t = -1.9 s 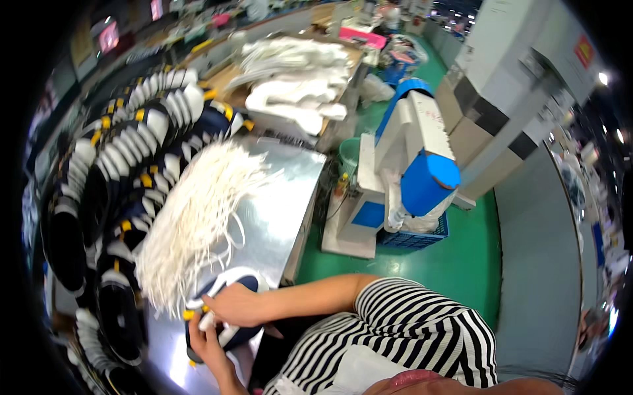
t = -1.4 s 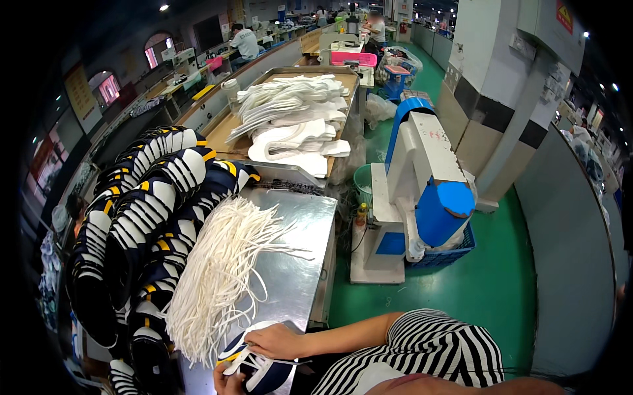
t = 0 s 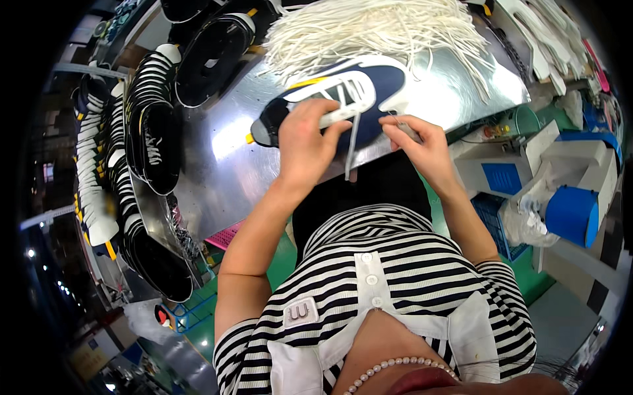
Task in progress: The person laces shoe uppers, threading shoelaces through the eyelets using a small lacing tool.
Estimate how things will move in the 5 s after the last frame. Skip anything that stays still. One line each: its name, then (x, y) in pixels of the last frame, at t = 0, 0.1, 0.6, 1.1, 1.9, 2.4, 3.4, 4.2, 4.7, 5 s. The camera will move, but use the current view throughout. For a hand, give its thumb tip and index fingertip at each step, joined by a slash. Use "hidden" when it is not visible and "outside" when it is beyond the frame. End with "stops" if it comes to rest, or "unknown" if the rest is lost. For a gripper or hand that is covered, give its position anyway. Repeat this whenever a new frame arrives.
navy and white shoe upper: (334, 104) (329, 104) (323, 106) (329, 124) (334, 122) (334, 119) (337, 117) (340, 119) (344, 136) (342, 133)
small lacing tool: (408, 131) (382, 126) (382, 142) (387, 124) (387, 146) (378, 141) hidden hidden (453, 42) (390, 103)
white shoelace: (352, 111) (353, 110) (359, 112) (361, 123) (365, 122) (368, 127) (349, 124) (346, 133) (350, 143) (362, 122)
left hand: (347, 125)/(334, 109) (348, 130)/(338, 115) (351, 134)/(340, 117) (343, 143)/(340, 127) (351, 136)/(339, 129) (349, 135)/(337, 127) (348, 140)/(341, 135) (340, 140)/(340, 134) (342, 163)/(337, 156) (352, 134)/(331, 100)
right hand: (377, 141)/(377, 138) (361, 129)/(364, 129) (366, 142)/(369, 138) (366, 137)/(361, 129) (377, 144)/(380, 138) (378, 139)/(380, 141) (353, 131)/(353, 129) (348, 130)/(344, 124) (408, 46)/(401, 33) (370, 112)/(366, 108)

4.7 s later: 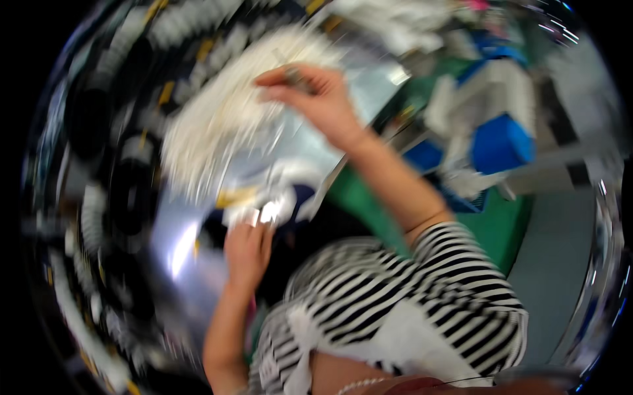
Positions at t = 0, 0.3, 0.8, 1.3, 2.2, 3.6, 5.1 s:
small lacing tool: (299, 80) (282, 159) (272, 171) (287, 178) (274, 166) (311, 186) (289, 187)
white shoelace: (269, 209) (268, 188) (272, 199) (273, 197) (265, 196) (253, 193) (255, 194)
left hand: (272, 228)/(266, 224) (265, 203)/(237, 182) (262, 189)/(243, 183) (265, 197)/(241, 187) (251, 200)/(227, 189) (251, 222)/(229, 208) (260, 219)/(249, 207)
right hand: (264, 110)/(255, 100) (269, 176)/(266, 174) (262, 182)/(258, 177) (278, 186)/(279, 180) (264, 173)/(261, 165) (292, 198)/(287, 195) (278, 188)/(280, 184)

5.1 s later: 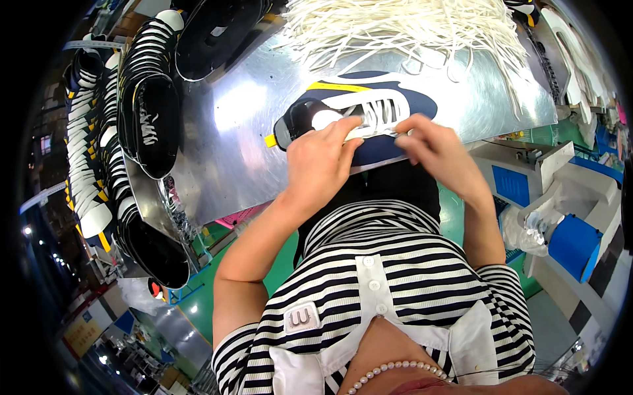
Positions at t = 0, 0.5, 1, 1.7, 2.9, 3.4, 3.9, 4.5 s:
navy and white shoe upper: (354, 118) (356, 122) (357, 125) (363, 134) (144, 109) stops
navy and white shoe upper: (218, 36) (218, 36) (218, 36) (218, 36) (218, 36) (181, 56) (295, 117) (310, 130)
small lacing tool: (413, 136) (418, 87) (420, 89) hidden (397, 49) outside (362, 19) (378, 92)
white shoelace: (381, 118) (387, 124) (384, 125) (391, 134) (143, 112) stops
white shoelace: hidden hidden hidden hidden hidden outside (621, 259) (369, 128)
left hand: (360, 144)/(358, 124) (363, 135)/(365, 135) (361, 162)/(346, 144) (333, 183)/(312, 160) (192, 63)/(172, 63) (144, 95)/(136, 95) (299, 133)/(285, 111) (320, 94)/(340, 108)
right hand: (404, 128)/(404, 124) (403, 85)/(402, 77) (403, 85)/(402, 78) (422, 92)/(415, 82) (385, 50)/(382, 38) outside unknown

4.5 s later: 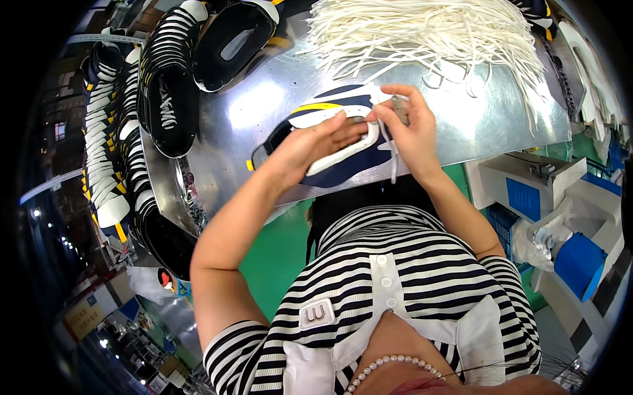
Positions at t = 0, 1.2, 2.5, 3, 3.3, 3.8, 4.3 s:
navy and white shoe upper: (331, 138) (342, 115) (349, 133) (332, 111) (330, 103) (300, 86) (336, 134)
small lacing tool: (398, 106) (409, 123) hidden (439, 86) (396, 124) (443, 225) (399, 110)
white shoelace: (388, 140) (392, 135) (377, 158) (377, 131) (375, 122) (394, 123) (383, 136)
left hand: (343, 105)/(361, 118) (374, 111)/(381, 108) (354, 133)/(358, 120) (357, 142)/(350, 123) (358, 130)/(356, 119) (332, 97)/(324, 78) (356, 138)/(354, 125)
right hand: (377, 107)/(382, 92) (401, 129)/(408, 119) (413, 145)/(410, 126) (413, 89)/(417, 80) (376, 126)/(374, 128) (433, 230)/(432, 222) (376, 111)/(372, 105)

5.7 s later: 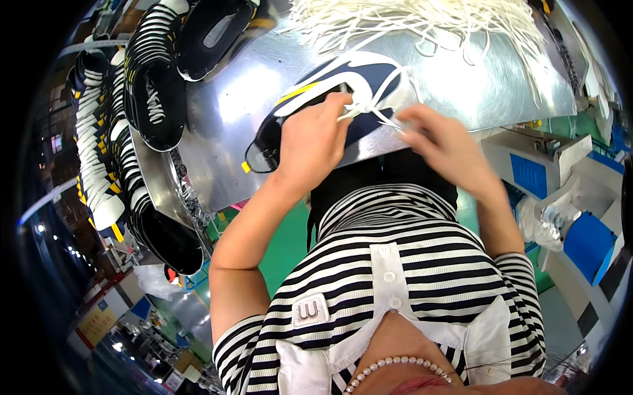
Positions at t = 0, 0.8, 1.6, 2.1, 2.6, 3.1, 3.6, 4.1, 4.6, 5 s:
navy and white shoe upper: (331, 104) (317, 116) (372, 103) (391, 97) (359, 97) (358, 101) (360, 102) (359, 102) (360, 104) (362, 86)
small lacing tool: (415, 126) (433, 88) (475, 91) (485, 88) (438, 81) (414, 102) (426, 104) hidden hidden hidden
white shoelace: (374, 104) (381, 134) (282, 85) (403, 102) (412, 106) (402, 116) (402, 117) (383, 125) (394, 111) (251, 71)
left hand: (348, 122)/(346, 110) (353, 118)/(351, 115) (164, 119)/(163, 120) (353, 79)/(346, 73) (363, 91)/(358, 97) (380, 93)/(373, 91) (380, 99)/(373, 94) (361, 95)/(363, 111) (373, 99)/(371, 84) (153, 121)/(155, 107)
right hand: (405, 134)/(406, 120) (401, 107)/(429, 92) (445, 91)/(464, 97) (463, 84)/(463, 79) (411, 78)/(409, 70) (396, 104)/(402, 85) (410, 102)/(414, 100) (392, 96)/(391, 88) (391, 74)/(389, 59) (414, 60)/(418, 45)

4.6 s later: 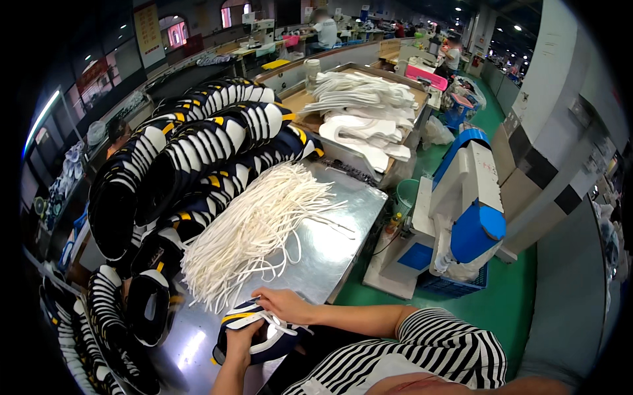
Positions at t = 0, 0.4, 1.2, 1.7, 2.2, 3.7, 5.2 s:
navy and white shoe upper: (255, 331) (251, 319) (251, 321) (248, 325) (267, 307) (260, 336) (256, 334)
small lacing tool: hidden hidden (283, 325) (279, 328) hidden (293, 301) (280, 311)
white shoelace: (277, 322) (189, 337) (265, 317) (263, 324) hidden (272, 328) (277, 331)
left hand: (261, 323)/(255, 315) (155, 362)/(155, 356) (264, 331)/(253, 329) (275, 337)/(263, 333) (270, 329)/(266, 327) (270, 345)/(265, 342) (265, 325)/(248, 320)
right hand: (259, 304)/(253, 295) (267, 285)/(263, 273) (285, 327)/(281, 319) (273, 330)/(275, 324) (268, 327)/(265, 322) (284, 303)/(279, 302) (270, 325)/(267, 310)

